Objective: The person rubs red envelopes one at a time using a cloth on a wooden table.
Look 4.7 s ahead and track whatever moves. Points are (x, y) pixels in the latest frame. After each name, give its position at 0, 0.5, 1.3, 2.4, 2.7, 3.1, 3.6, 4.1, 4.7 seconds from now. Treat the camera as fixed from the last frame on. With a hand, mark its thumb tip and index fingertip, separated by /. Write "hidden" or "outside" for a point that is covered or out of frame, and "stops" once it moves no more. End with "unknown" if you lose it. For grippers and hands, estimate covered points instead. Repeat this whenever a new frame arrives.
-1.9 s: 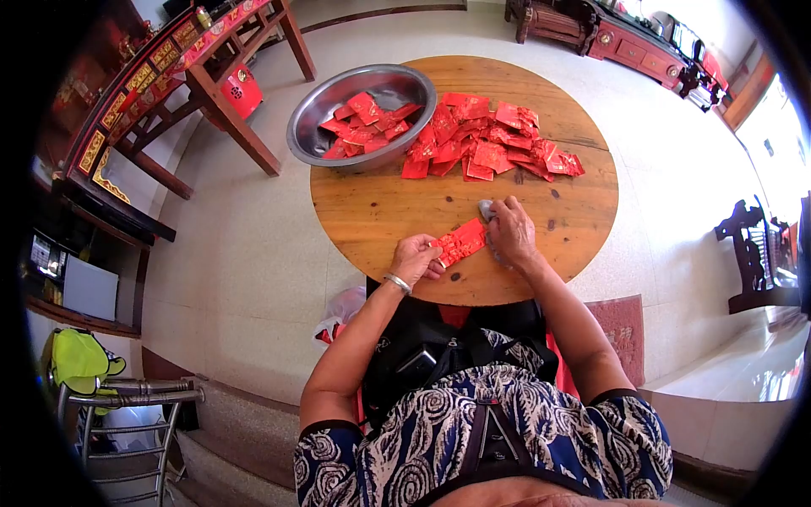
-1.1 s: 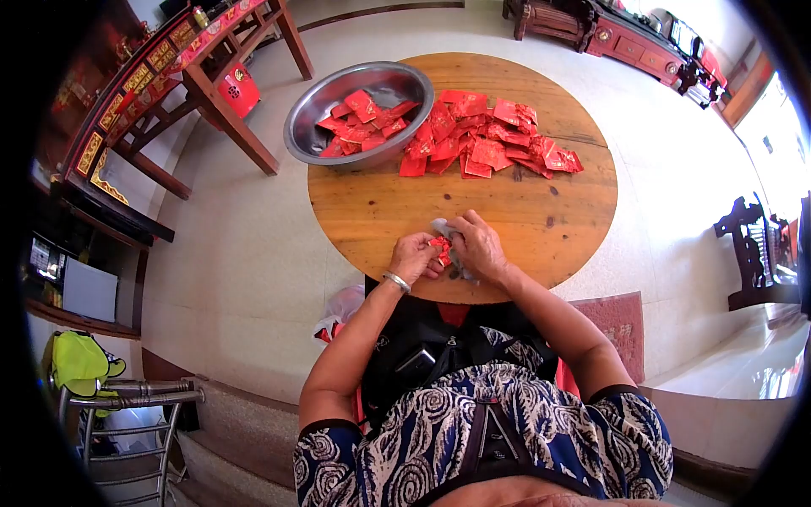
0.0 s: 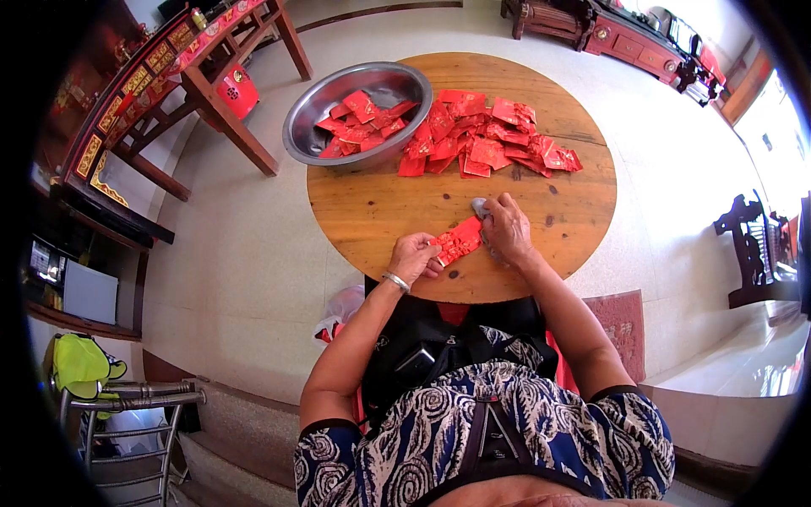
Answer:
red envelope with gold print: (457, 241) (445, 248) (446, 249) (457, 241) (454, 243) (439, 251) (445, 249) (451, 244) (459, 241)
small grey cloth: (484, 214) (453, 233) (452, 235) (481, 213) (472, 225) (444, 242) (451, 237) (460, 224) (489, 210)
right hand: (490, 217)/(487, 208) (457, 230)/(450, 216) (456, 233)/(451, 222) (488, 217)/(483, 206) (477, 218)/(473, 202) (450, 238)/(442, 227) (456, 234)/(451, 224) (468, 226)/(462, 218) (495, 210)/(492, 200)

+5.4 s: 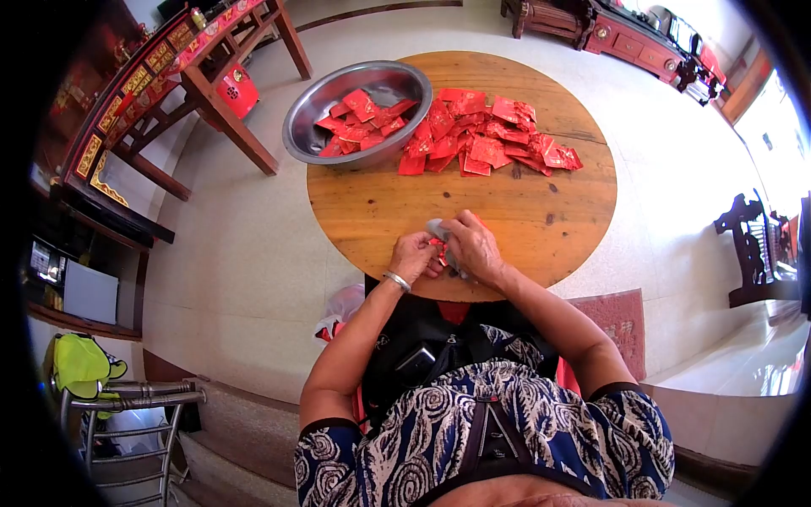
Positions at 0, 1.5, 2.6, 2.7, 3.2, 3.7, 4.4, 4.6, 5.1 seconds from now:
red envelope with gold print: (440, 248) (457, 240) (446, 248) (447, 247) (458, 239) (452, 244) (446, 248) (447, 247) (454, 243)
small grey cloth: (445, 240) (482, 216) (451, 230) (452, 229) (480, 210) (463, 225) (453, 236) (453, 231) (471, 215)
right hand: (451, 237)/(445, 226) (488, 214)/(484, 200) (459, 232)/(453, 224) (463, 232)/(455, 220) (488, 211)/(483, 202) (470, 223)/(464, 211) (458, 235)/(452, 224) (461, 233)/(456, 223) (478, 217)/(474, 209)

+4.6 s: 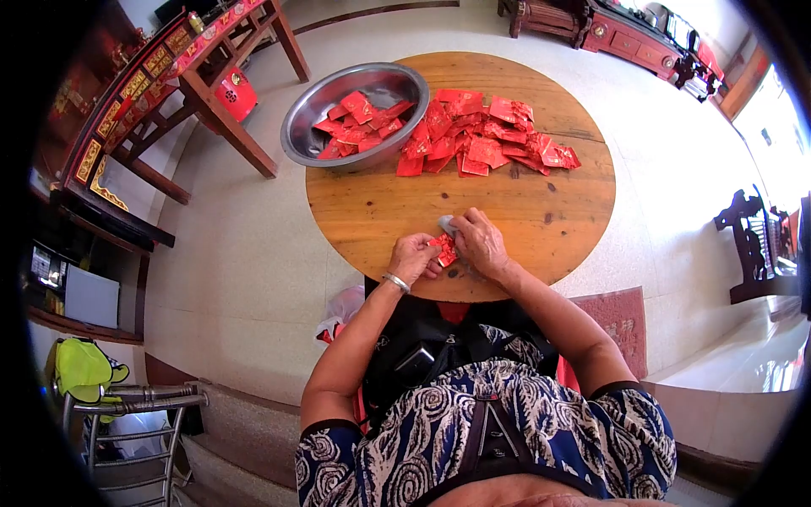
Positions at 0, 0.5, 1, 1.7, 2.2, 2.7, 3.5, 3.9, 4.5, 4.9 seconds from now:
red envelope with gold print: (446, 247) (453, 243) (458, 239) (450, 255) (441, 246) (445, 254) (434, 261) (442, 258) (446, 254) (438, 261)
small grey cloth: (451, 231) (469, 215) (487, 207) (497, 212) (493, 217) (488, 216) (445, 244) (457, 237) (476, 230) (453, 248)
left hand: (441, 245)/(440, 246) (441, 246)/(440, 245) (439, 244)/(438, 241) (435, 236)/(438, 229) (437, 242)/(439, 234) (443, 250)/(438, 241) (445, 249)/(445, 235) stops
right hand: (459, 233)/(454, 223) (477, 217)/(472, 209) (494, 209)/(491, 195) (453, 234)/(457, 238) (485, 222)/(490, 200) (495, 228)/(491, 200) (451, 244)/(442, 226) (464, 237)/(455, 219) (479, 226)/(474, 211) (458, 241)/(453, 229)

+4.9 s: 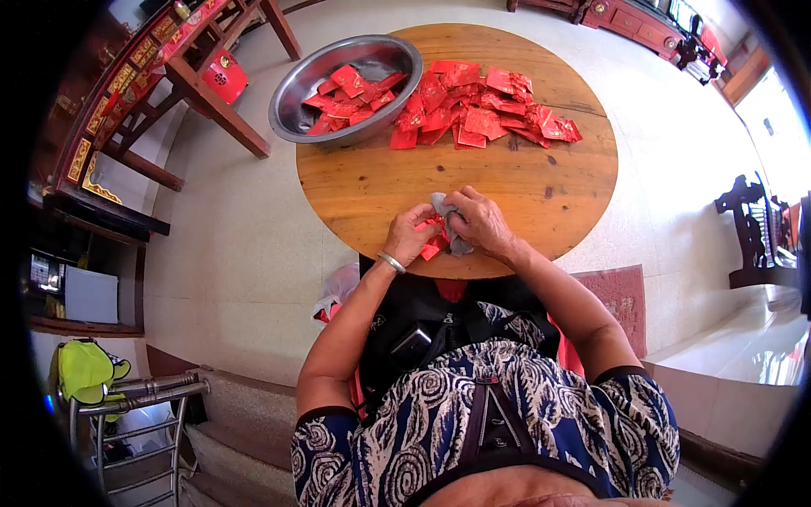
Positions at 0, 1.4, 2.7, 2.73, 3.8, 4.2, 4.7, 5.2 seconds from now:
small grey cloth: (450, 223) (457, 224) (457, 221) (455, 222) (476, 210) (459, 218) (457, 223) (465, 221)
right hand: (455, 216)/(449, 203) (459, 217)/(447, 203) (463, 210)/(451, 196) (462, 212)/(450, 198) (480, 199)/(475, 190) (465, 206)/(458, 193) stops

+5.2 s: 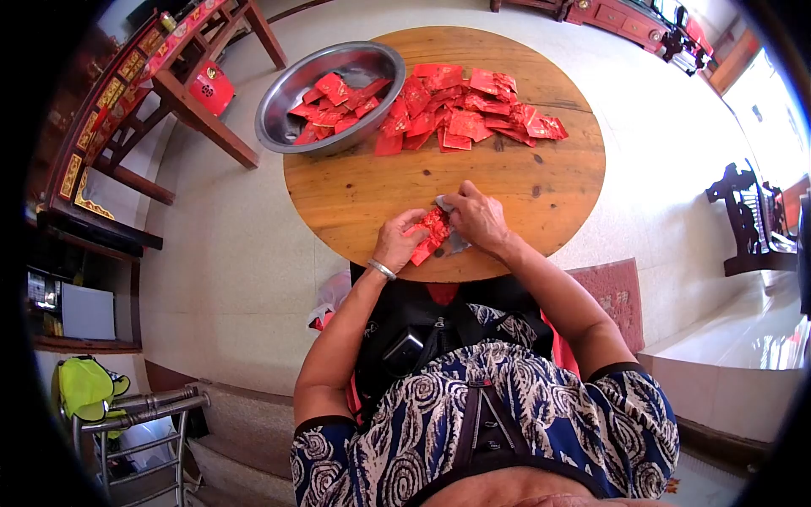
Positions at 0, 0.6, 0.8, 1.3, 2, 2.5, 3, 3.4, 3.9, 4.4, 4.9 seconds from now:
small grey cloth: (452, 224) (445, 229) (448, 228) (457, 228) (459, 211) (439, 225) (447, 217) (452, 213) (440, 227) (446, 217) (462, 204)
right hand: (454, 211)/(443, 201) (450, 218)/(436, 208) (452, 216)/(440, 206) (458, 218)/(448, 209) (464, 198)/(456, 189) (444, 212)/(436, 201) (450, 209)/(446, 197) (459, 204)/(455, 194) (444, 214)/(442, 205) (446, 213)/(447, 202) (467, 199)/(465, 187)

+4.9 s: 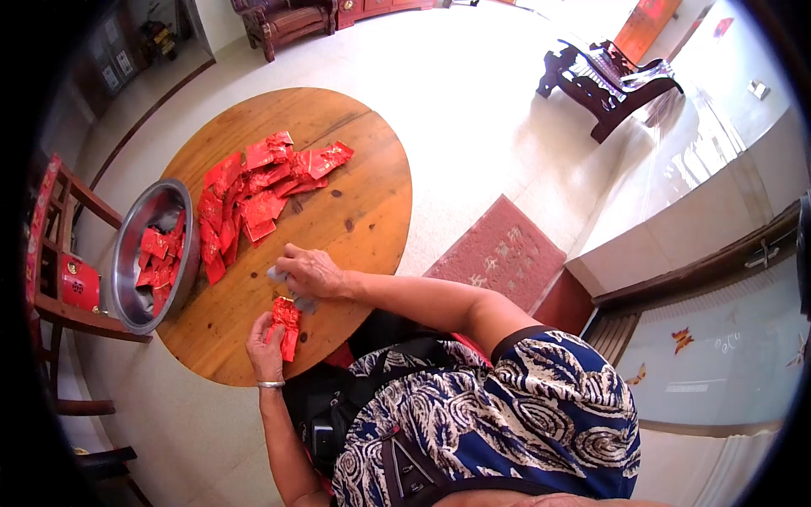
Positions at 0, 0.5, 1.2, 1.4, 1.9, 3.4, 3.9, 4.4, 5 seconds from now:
small grey cloth: (290, 286) (286, 315) (289, 290) (294, 284) (284, 317) (293, 287) (283, 295) (281, 314) (289, 297)
right hand: (291, 279)/(284, 270) (285, 306)/(279, 297) (291, 286)/(285, 276) (294, 276)/(285, 265) (282, 308)/(273, 301) (299, 289)/(279, 275) (285, 289)/(273, 283) (278, 308)/(269, 300) (288, 293)/(281, 288)

